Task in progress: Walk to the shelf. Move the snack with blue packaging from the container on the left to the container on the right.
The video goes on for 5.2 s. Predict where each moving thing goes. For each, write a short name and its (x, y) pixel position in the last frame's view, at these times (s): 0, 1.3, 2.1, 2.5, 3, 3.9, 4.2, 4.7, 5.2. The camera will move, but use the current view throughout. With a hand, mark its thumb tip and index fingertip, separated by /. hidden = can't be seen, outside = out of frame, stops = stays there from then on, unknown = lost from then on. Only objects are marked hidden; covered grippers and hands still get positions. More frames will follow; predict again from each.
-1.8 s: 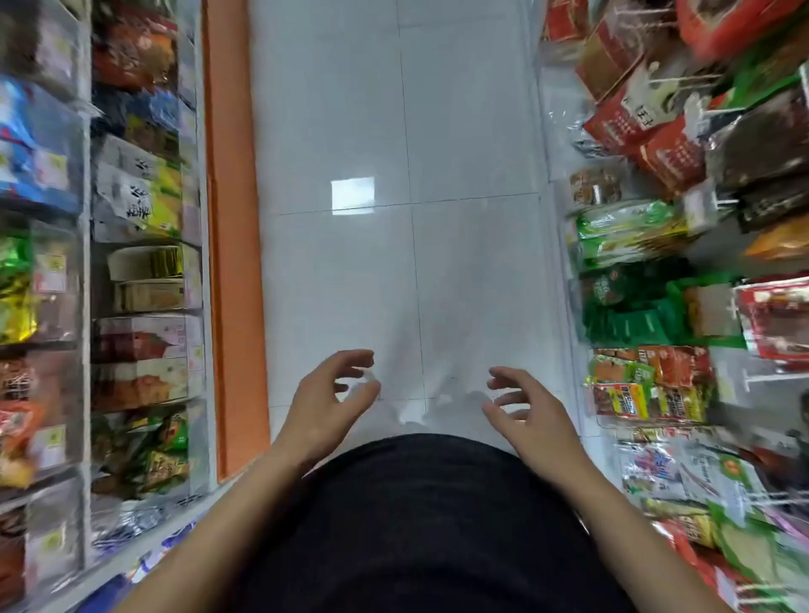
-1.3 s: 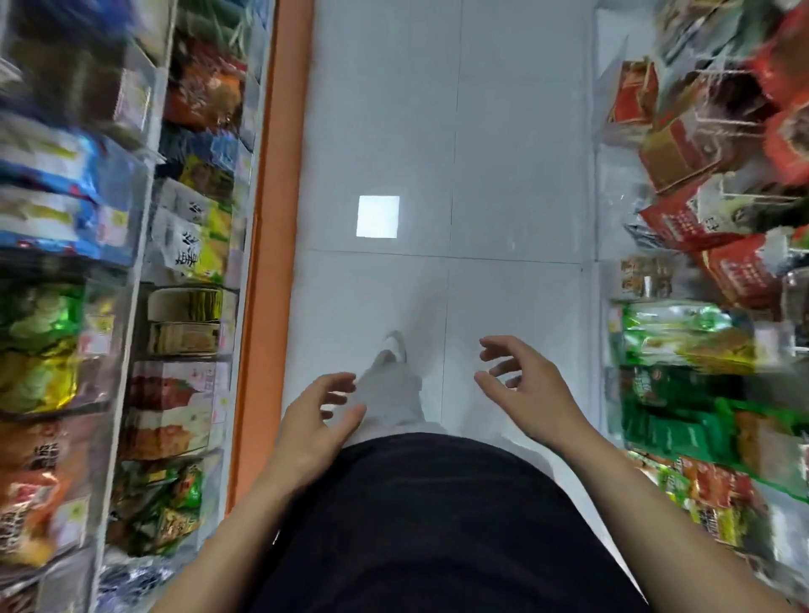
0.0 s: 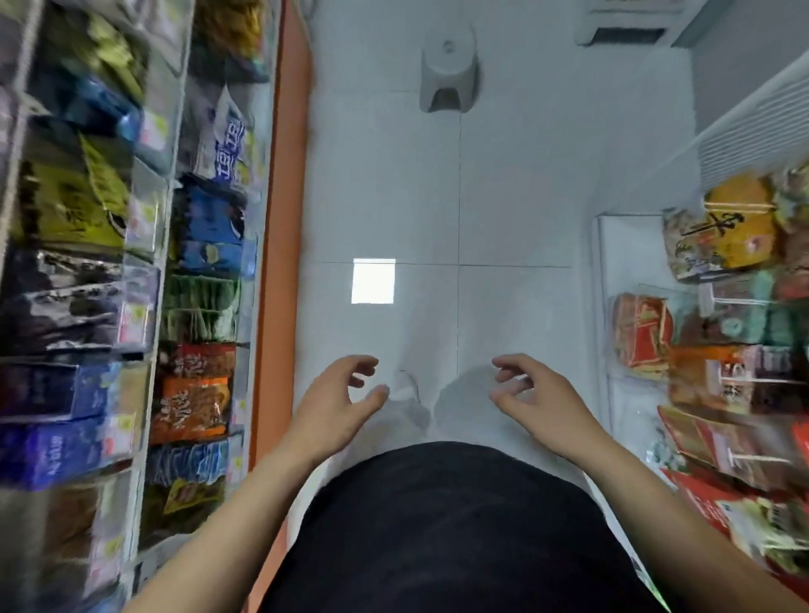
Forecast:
small blue snack packet: hidden hidden hidden hidden outside outside (250, 4) outside outside
left hand: (386, 384)/(379, 360) outside outside outside outside outside (250, 3)/(242, 7) outside (224, 8)/outside
right hand: (493, 391)/(491, 364) outside outside outside outside outside outside outside outside

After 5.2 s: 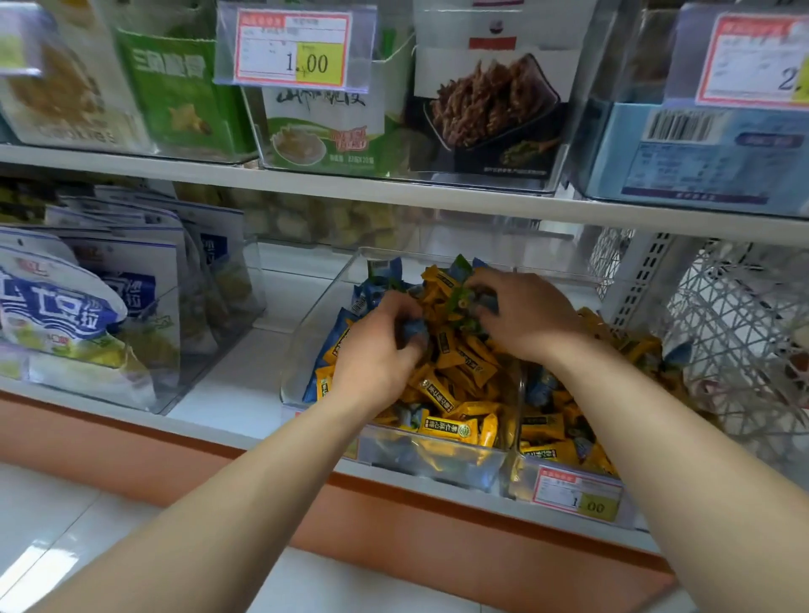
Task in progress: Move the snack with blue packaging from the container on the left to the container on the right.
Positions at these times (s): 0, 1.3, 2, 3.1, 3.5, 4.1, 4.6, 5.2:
small blue snack packet: (482, 301) (621, 337) hidden hidden hidden hidden hidden hidden
small blue snack packet: (412, 331) (605, 361) hidden hidden hidden hidden hidden hidden
small blue snack packet: hidden hidden (397, 415) (411, 408) (478, 330) (602, 382) hidden hidden
small blue snack packet: hidden hidden hidden (479, 360) (498, 342) (602, 384) hidden hidden
left hand: (421, 335)/(423, 315) (514, 352)/(511, 337) (386, 370)/(385, 348) (414, 394)/(412, 386) (468, 320)/(455, 318) (478, 416)/(487, 386) (483, 434)/(480, 394) (392, 370)/(387, 328)
right hand: (475, 304)/(460, 282) (589, 380)/(611, 313) (398, 337)/(382, 303) (476, 362)/(468, 333) (500, 311)/(482, 292) (584, 378)/(579, 337) (503, 383)/(492, 363) (503, 384)/(490, 365)

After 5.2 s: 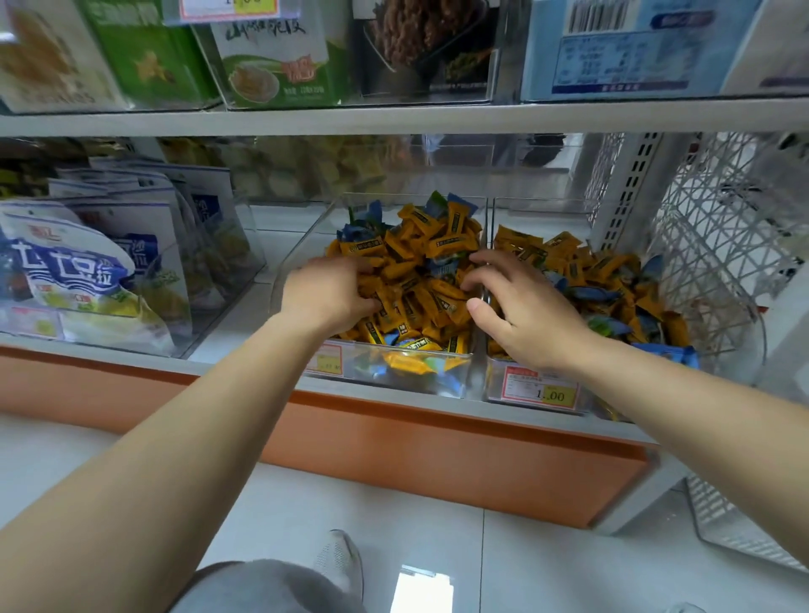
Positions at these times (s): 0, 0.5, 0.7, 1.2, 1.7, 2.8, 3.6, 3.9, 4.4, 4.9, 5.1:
small blue snack packet: (447, 377) (447, 377) (447, 377) (401, 298) (326, 268) (260, 309) (276, 327) (280, 325) (303, 317) (306, 314) (306, 308)
small blue snack packet: hidden hidden hidden hidden hidden hidden hidden hidden hidden (396, 340) (394, 314)
left hand: (378, 302)/(372, 265) (443, 384)/(444, 351) (433, 394)/(441, 353) (409, 300)/(414, 284) (340, 271)/(342, 244) (293, 312)/(275, 299) (304, 327)/(293, 315) (310, 327)/(298, 314) (331, 306)/(319, 306) (331, 303)/(322, 303) (327, 301)/(319, 296)
right hand: (471, 298)/(464, 287) (469, 299)/(463, 285) (470, 299)/(465, 286) (465, 299)/(460, 258) (362, 338)/(348, 311) (382, 326)/(406, 319) (357, 341)/(369, 350) (356, 339)/(373, 332) (370, 330)/(372, 328) (402, 340)/(396, 336) (398, 322)/(384, 303)

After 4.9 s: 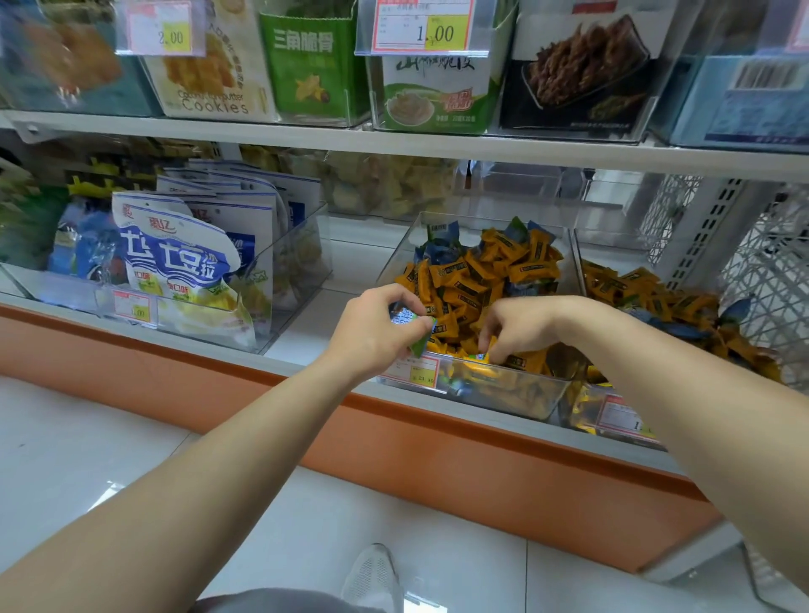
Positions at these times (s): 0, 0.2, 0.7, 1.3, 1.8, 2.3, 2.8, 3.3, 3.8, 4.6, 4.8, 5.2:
small blue snack packet: (411, 324) (412, 318) (401, 289) (386, 312) (386, 313) (479, 278) (661, 259) (656, 296) hidden hidden hidden hidden
small blue snack packet: (480, 358) (481, 332) (415, 276) (400, 306) (398, 305) (500, 268) (691, 250) (656, 299) hidden hidden hidden hidden
small blue snack packet: hidden hidden hidden hidden (463, 350) (526, 289) (693, 287) (652, 304) hidden hidden hidden hidden
small blue snack packet: hidden hidden hidden hidden hidden hidden (397, 301) (397, 301) (397, 301) (370, 270) (337, 284) (346, 272)
left hand: (432, 316)/(423, 314) (428, 313)/(422, 308) (423, 283)/(418, 279) (408, 316)/(402, 307) (408, 316)/(401, 303) (507, 278)/(477, 249) (688, 257)/(656, 226) (437, 288)/(426, 258) (411, 345)/(377, 293) (384, 280)/(373, 272) (350, 291)/(340, 287) (354, 278)/(352, 271)
right hand: (488, 358)/(480, 354) (487, 340)/(469, 320) (443, 272)/(437, 267) (451, 408)/(444, 375) (447, 363)/(446, 346) (537, 261)/(519, 249) (718, 251)/(678, 240) (642, 307)/(643, 275) (399, 295)/(386, 277) (401, 248)/(394, 248) (394, 311)/(385, 306) (412, 257)/(407, 254)

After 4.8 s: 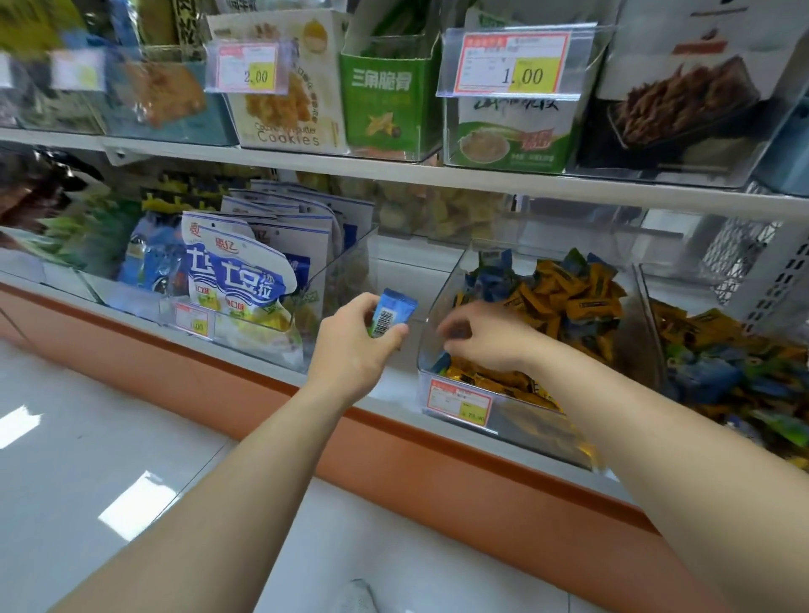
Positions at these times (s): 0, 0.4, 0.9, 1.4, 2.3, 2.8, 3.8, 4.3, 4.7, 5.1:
small blue snack packet: (391, 313) (401, 302) (396, 314) (388, 321) (653, 349) (747, 334) hidden hidden hidden hidden
small blue snack packet: hidden (454, 312) (405, 310) (395, 317) (676, 343) (751, 334) hidden hidden hidden hidden
small blue snack packet: hidden hidden hidden (433, 354) (706, 360) (754, 339) hidden hidden hidden hidden
small blue snack packet: hidden hidden hidden hidden hidden (630, 325) (630, 325) (626, 324) (679, 304) (780, 302)
left hand: (404, 322)/(394, 317) (410, 310)/(408, 303) (413, 322)/(403, 314) (405, 329)/(394, 320) (678, 386)/(634, 335) (584, 326)/(578, 310) (613, 331)/(594, 304) (601, 343)/(590, 312) (621, 297)/(602, 280) (678, 295)/(655, 292)
right hand: (444, 342)/(434, 336) (470, 291)/(465, 288) (441, 307)/(436, 312) (437, 342)/(433, 344) (661, 329)/(669, 314) (738, 332)/(733, 310) (648, 353)/(644, 307) (650, 356)/(646, 309) (637, 332)/(661, 273) (690, 300)/(681, 277)

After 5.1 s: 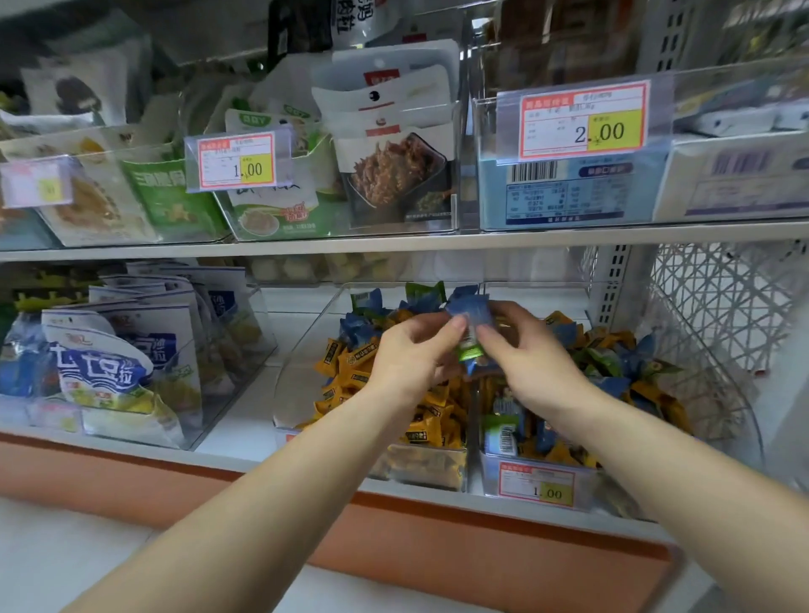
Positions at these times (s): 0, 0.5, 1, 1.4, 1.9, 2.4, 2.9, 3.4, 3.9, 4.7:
bunch of blue snack packets: (432, 296) (459, 295) (457, 294) (430, 288) (471, 366) (556, 332) hidden hidden hidden hidden
left hand: (463, 319)/(457, 317) (468, 305)/(449, 278) (464, 300)/(454, 289) (429, 272)/(428, 287) (469, 318)/(476, 338) (446, 366)/(446, 354) (324, 396)/(291, 351) (332, 418)/(289, 349) (325, 423)/(287, 353) (324, 418)/(286, 352)
right hand: (474, 321)/(469, 301) (518, 348)/(522, 317) (503, 350)/(506, 323) (496, 335)/(496, 301) (484, 318)/(456, 334) (538, 326)/(547, 308) (399, 327)/(398, 310) (357, 410)/(367, 395) (322, 413)/(323, 412) (341, 338)/(344, 320)

